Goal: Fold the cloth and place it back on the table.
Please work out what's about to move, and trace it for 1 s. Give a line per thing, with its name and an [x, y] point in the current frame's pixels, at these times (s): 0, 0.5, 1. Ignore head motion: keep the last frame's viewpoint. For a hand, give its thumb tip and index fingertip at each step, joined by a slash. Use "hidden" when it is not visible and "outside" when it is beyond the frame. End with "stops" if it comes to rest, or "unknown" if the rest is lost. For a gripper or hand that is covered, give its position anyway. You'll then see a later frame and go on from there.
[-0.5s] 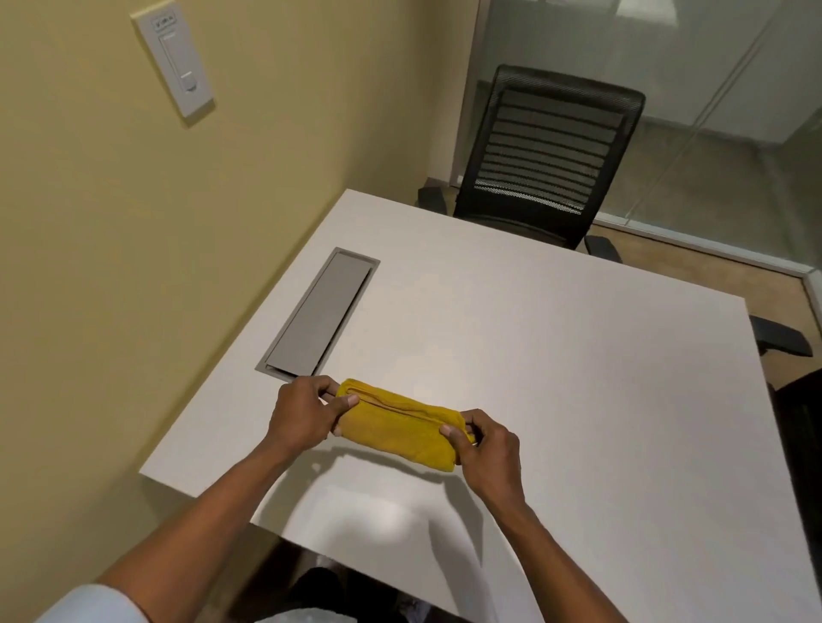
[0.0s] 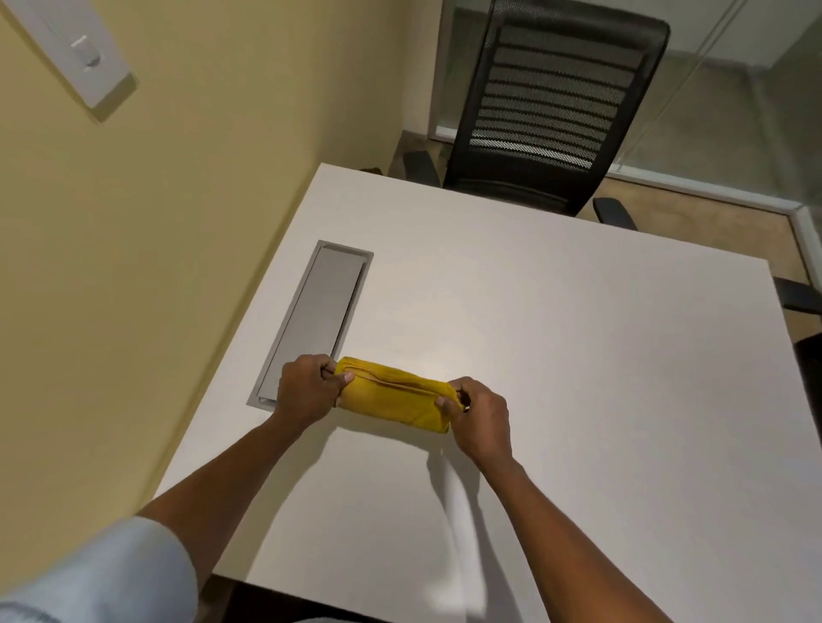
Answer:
yellow cloth: [396, 394] [393, 351] [393, 348]
left hand: [348, 374]/[334, 385] [356, 341]/[341, 330] [379, 397]/[370, 338]
right hand: [441, 399]/[445, 400] [445, 358]/[446, 343] [397, 385]/[417, 351]

